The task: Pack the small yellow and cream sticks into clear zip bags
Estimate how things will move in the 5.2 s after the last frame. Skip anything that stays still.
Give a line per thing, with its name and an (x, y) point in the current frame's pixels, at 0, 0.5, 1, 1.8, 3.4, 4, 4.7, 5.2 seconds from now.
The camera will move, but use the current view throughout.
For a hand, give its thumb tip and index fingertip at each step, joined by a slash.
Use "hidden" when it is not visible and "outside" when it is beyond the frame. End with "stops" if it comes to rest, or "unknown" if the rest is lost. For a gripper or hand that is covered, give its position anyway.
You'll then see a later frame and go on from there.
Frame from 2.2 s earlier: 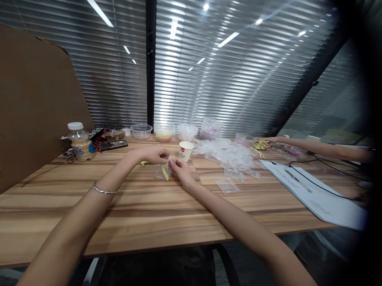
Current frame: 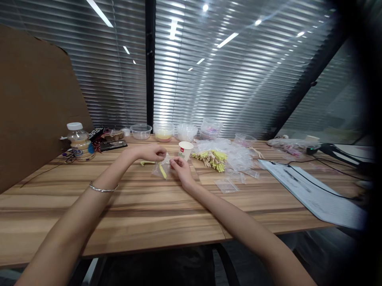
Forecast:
clear zip bag with a yellow stick inside: (162, 169) (165, 171) (164, 171) (165, 154) (164, 158) (155, 155) (153, 152) (153, 152)
small clear zip bag: (227, 186) (227, 186) (227, 186) (227, 186) hidden (171, 167) stops
left hand: (164, 160)/(161, 161) (167, 161)/(164, 163) (166, 161)/(165, 162) (162, 143)/(161, 145) (155, 159)/(154, 151) (161, 165)/(164, 157) (141, 164)/(140, 160) unknown
right hand: (172, 160)/(172, 162) (170, 162)/(170, 162) (170, 161)/(169, 164) (179, 156)/(174, 157) (196, 176)/(196, 176) (167, 180)/(169, 180) (166, 176)/(168, 171) (176, 174)/(171, 163)

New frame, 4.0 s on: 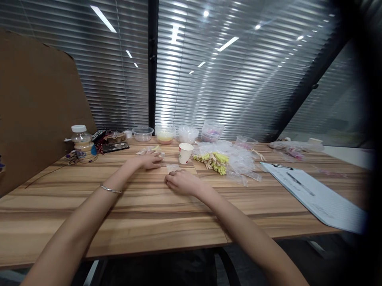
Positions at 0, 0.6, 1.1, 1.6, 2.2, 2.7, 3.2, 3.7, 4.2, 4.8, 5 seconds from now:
small clear zip bag: (173, 169) (169, 169) (171, 170) (171, 172) (170, 172) (170, 172) (171, 171) (172, 161) stops
yellow and cream stick: hidden (143, 162) hidden hidden (160, 161) (159, 162) (159, 162) hidden hidden hidden hidden
left hand: (162, 167)/(165, 159) (142, 166)/(142, 162) unknown
right hand: (168, 182)/(170, 182) (168, 178)/(170, 173) (177, 176)/(173, 165) (169, 178)/(169, 166) (168, 179)/(167, 164) (168, 178)/(167, 164) (169, 176)/(170, 167) (171, 168)/(173, 156) (171, 169)/(173, 156) stops

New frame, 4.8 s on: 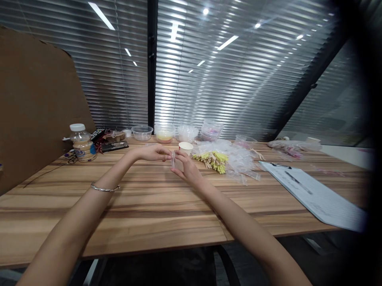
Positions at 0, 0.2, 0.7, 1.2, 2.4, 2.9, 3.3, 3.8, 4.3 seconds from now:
left hand: (171, 159)/(170, 163) (172, 159)/(172, 163) (172, 160)/(173, 166) (174, 161)/(172, 166) (175, 161)/(173, 167) (173, 159)/(168, 162) (173, 163)/(172, 166) (166, 164)/(164, 167) (166, 163)/(167, 165)
right hand: (173, 170)/(174, 155) (173, 170)/(174, 154) (171, 171)/(174, 154) (171, 171)/(175, 155) (172, 171)/(174, 156) (175, 163)/(174, 160) (172, 162)/(174, 164) (173, 164)/(173, 168) (166, 172)/(172, 151)

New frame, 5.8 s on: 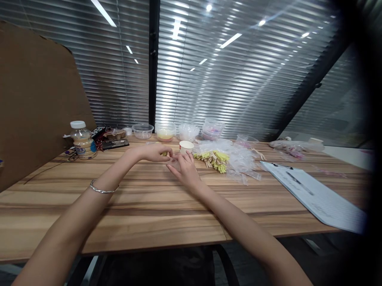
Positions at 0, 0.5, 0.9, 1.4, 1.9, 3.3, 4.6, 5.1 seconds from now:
yellow and cream stick: (165, 154) (169, 151) (172, 148) (174, 151) (174, 149) (173, 153) (174, 159) (175, 159)
left hand: (169, 159)/(171, 160) (167, 149)/(177, 151) (173, 151)/(178, 148) (173, 154)/(179, 151) (173, 148)/(179, 145) (175, 158)/(176, 157) (172, 161)/(176, 158) (172, 158)/(177, 155)

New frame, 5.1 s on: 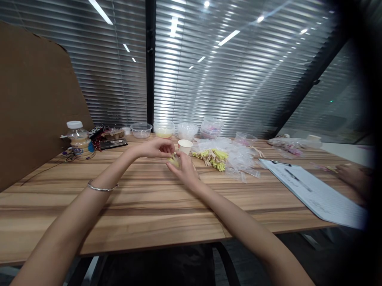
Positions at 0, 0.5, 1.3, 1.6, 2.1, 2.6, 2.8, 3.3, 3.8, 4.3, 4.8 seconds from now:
small clear zip bag: (174, 161) (174, 161) (175, 161) (175, 162) (175, 164) (175, 165) (175, 165) (174, 166) (169, 169) (165, 174) (164, 176)
yellow and cream stick: (174, 158) (174, 159) (175, 161) (175, 163) (176, 165) (176, 166) (176, 166) (176, 168) (171, 173) (165, 178) (164, 180)
left hand: (171, 157)/(175, 154) (170, 158)/(175, 155) (172, 160)/(176, 157) (171, 160)/(173, 157) (170, 159)/(173, 156) (170, 160)/(179, 154) (171, 160)/(180, 154) (171, 161)/(180, 157) (167, 164)/(175, 161) (166, 163)/(172, 161) (164, 163)/(169, 164)
right hand: (169, 164)/(173, 153) (169, 163)/(173, 152) (169, 164)/(173, 153) (168, 166)/(172, 153) (167, 167)/(170, 156) (167, 168)/(169, 156) (167, 168)/(169, 157) (166, 169)/(169, 158) (163, 173)/(166, 160) (167, 170)/(165, 159) (165, 170)/(164, 160)

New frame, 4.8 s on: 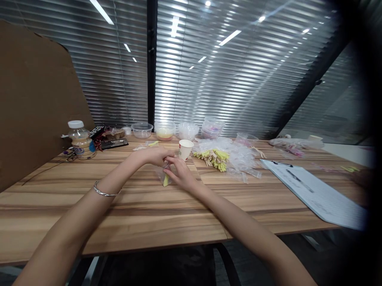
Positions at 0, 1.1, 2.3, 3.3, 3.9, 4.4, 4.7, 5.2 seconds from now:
small clear zip bag: (165, 176) (167, 176) (168, 168) (172, 169) (171, 170) (170, 169) (173, 166) (169, 166)
yellow and cream stick: (165, 180) (168, 182) hidden (172, 169) (171, 172) (170, 171) (172, 167) (169, 167)
left hand: (165, 163)/(170, 164) (165, 167)/(170, 165) (170, 155)/(165, 160) (170, 162)/(171, 163) stops
right hand: (167, 171)/(165, 160) (165, 172)/(164, 160) (170, 169)/(167, 157) (171, 166)/(172, 155) (172, 163)/(172, 157) (173, 162)/(173, 157) (176, 159)/(177, 152) (175, 159)/(174, 158)

